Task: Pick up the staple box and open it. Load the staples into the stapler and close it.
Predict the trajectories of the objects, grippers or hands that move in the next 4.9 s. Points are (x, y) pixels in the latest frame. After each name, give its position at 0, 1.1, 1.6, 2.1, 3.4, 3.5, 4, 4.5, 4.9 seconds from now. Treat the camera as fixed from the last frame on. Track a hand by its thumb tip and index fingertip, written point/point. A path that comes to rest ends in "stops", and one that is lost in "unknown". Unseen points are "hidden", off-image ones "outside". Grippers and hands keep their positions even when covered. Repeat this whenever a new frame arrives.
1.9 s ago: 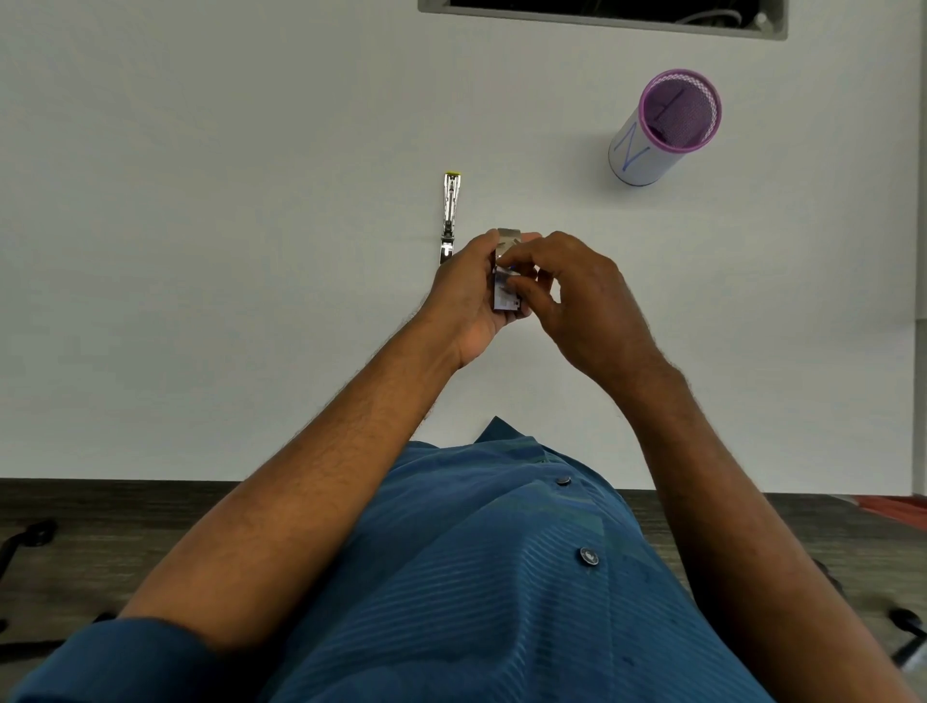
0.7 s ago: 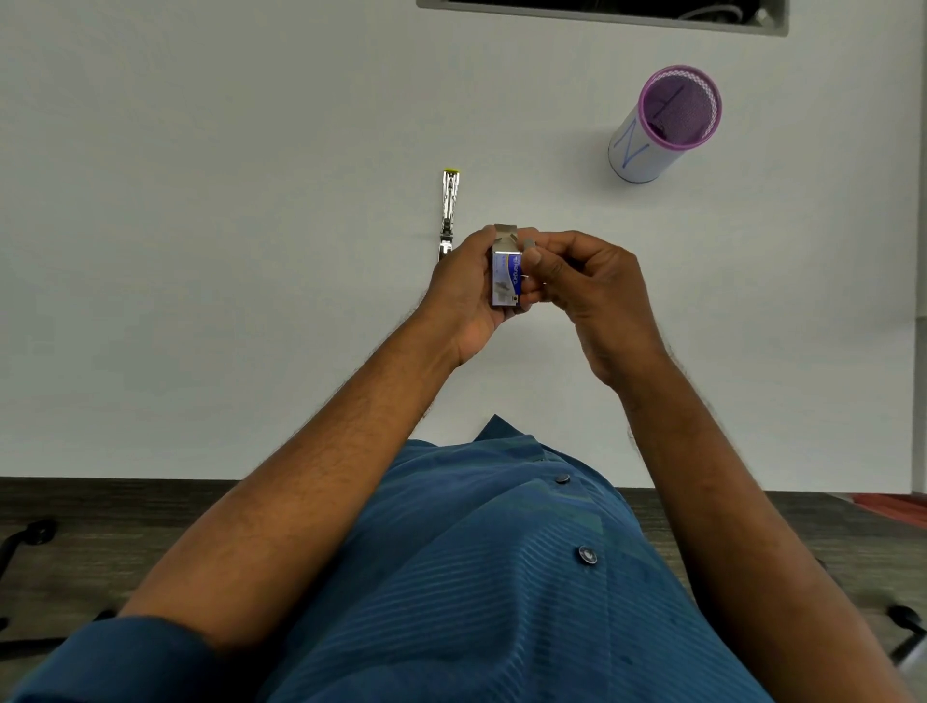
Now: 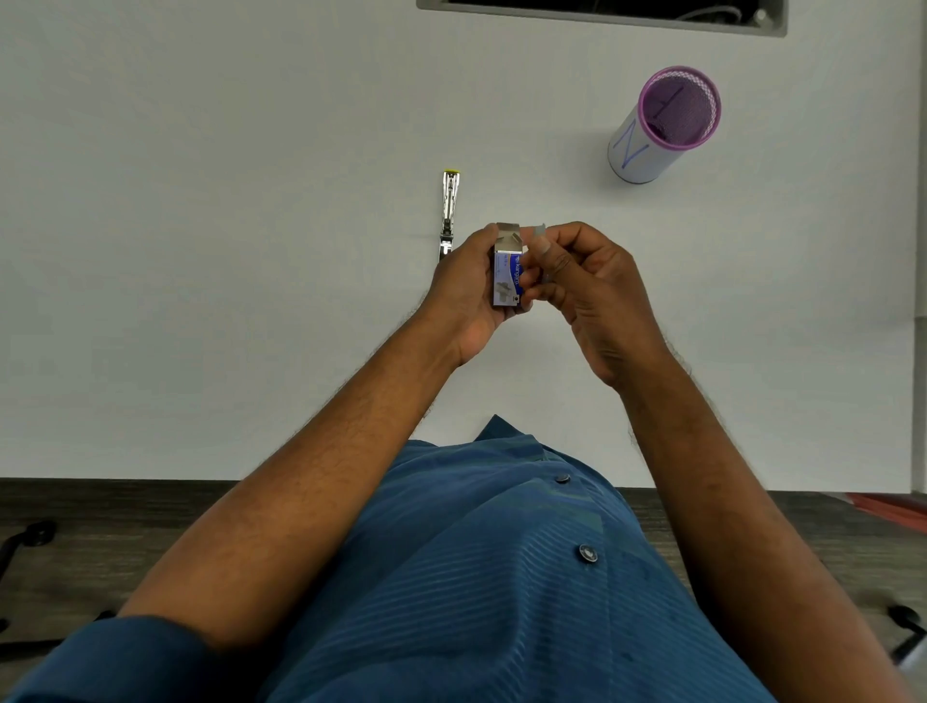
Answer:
small blue staple box: (507, 274) (513, 275) (519, 277) (521, 275) (502, 222) (507, 194) (529, 117) stops
strip of staples: (539, 230) hidden hidden hidden hidden hidden hidden hidden (515, 221)
left hand: (503, 236)/(532, 248) (498, 231)/(532, 248) (502, 230)/(537, 245) (506, 219)/(548, 254) (493, 196)/(518, 190) (485, 178)/(508, 177) (415, 181)/(414, 167) (415, 191)/(416, 172) (444, 245)/(429, 211)
right hand: (537, 244)/(528, 249) (538, 235)/(528, 237) (532, 236)/(530, 235) (549, 213)/(531, 217) (498, 227)/(514, 203) (501, 206)/(514, 182) (531, 125)/(529, 109) (535, 122)/(542, 96) (515, 231)/(514, 210)

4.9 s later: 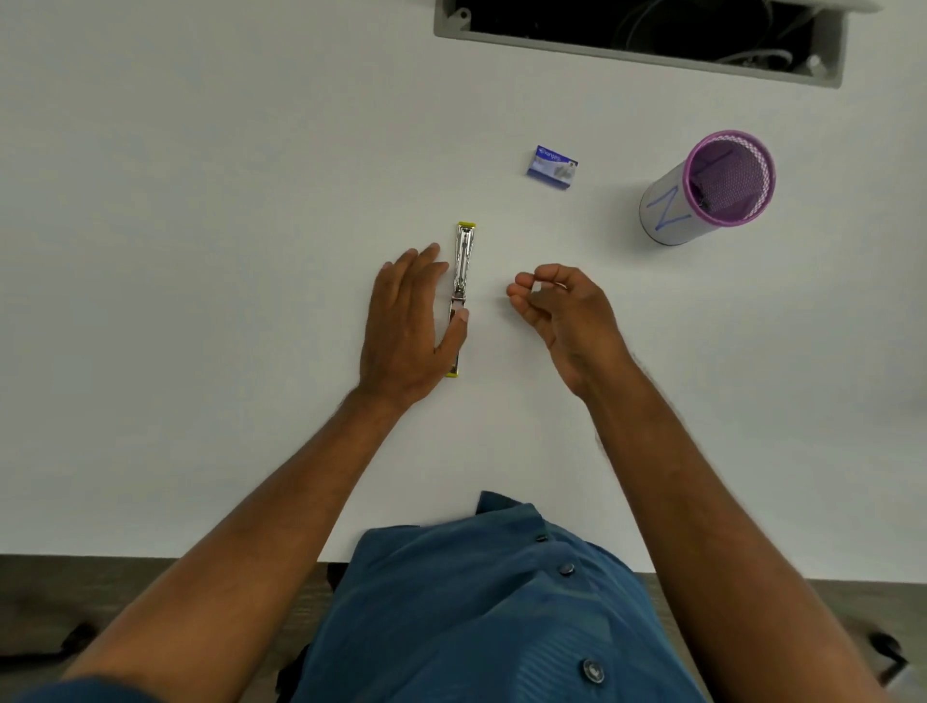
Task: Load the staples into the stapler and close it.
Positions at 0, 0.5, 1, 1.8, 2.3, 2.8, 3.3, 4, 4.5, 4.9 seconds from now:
strip of staples: (536, 287) (523, 289) (512, 279) (495, 264) (466, 263) (463, 264) (463, 263) (464, 253) hidden hidden
right hand: (535, 298)/(536, 275) (513, 303)/(513, 277) (519, 284)/(518, 272) (490, 277)/(500, 250) (465, 277)/(470, 250) (462, 277)/(466, 250) (463, 273)/(465, 247) (462, 273)/(464, 228) (466, 250)/(466, 231) (493, 268)/(482, 240)

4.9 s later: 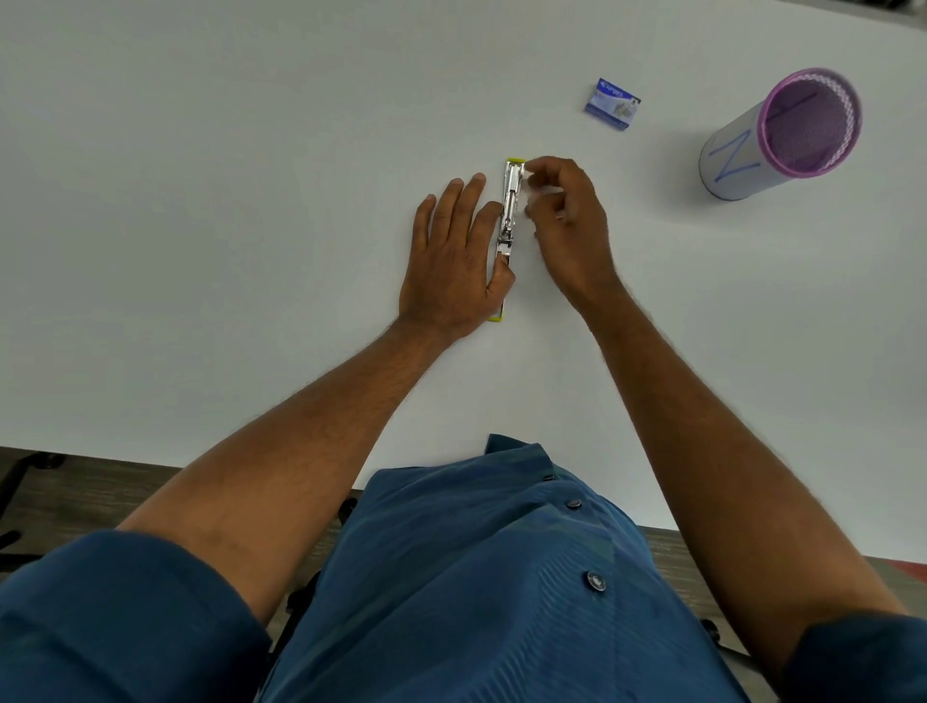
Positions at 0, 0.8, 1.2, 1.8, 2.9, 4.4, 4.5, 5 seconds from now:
metal stapler with yellow tips: (505, 239) (505, 239) (505, 239) (504, 240) (584, 242) (716, 286) (724, 286) (716, 273)
left hand: (497, 257)/(486, 207) (499, 252)/(486, 206) (499, 255)/(486, 208) (497, 257)/(487, 209) (542, 258)/(560, 266) (483, 272)/(476, 230) stops
right hand: (539, 210)/(530, 179) (514, 198)/(518, 198) (512, 199)/(516, 200) (513, 197)/(525, 157) (584, 228)/(604, 204) (804, 167)/(658, 232) (808, 166)/(667, 234) (809, 172)/(660, 215)

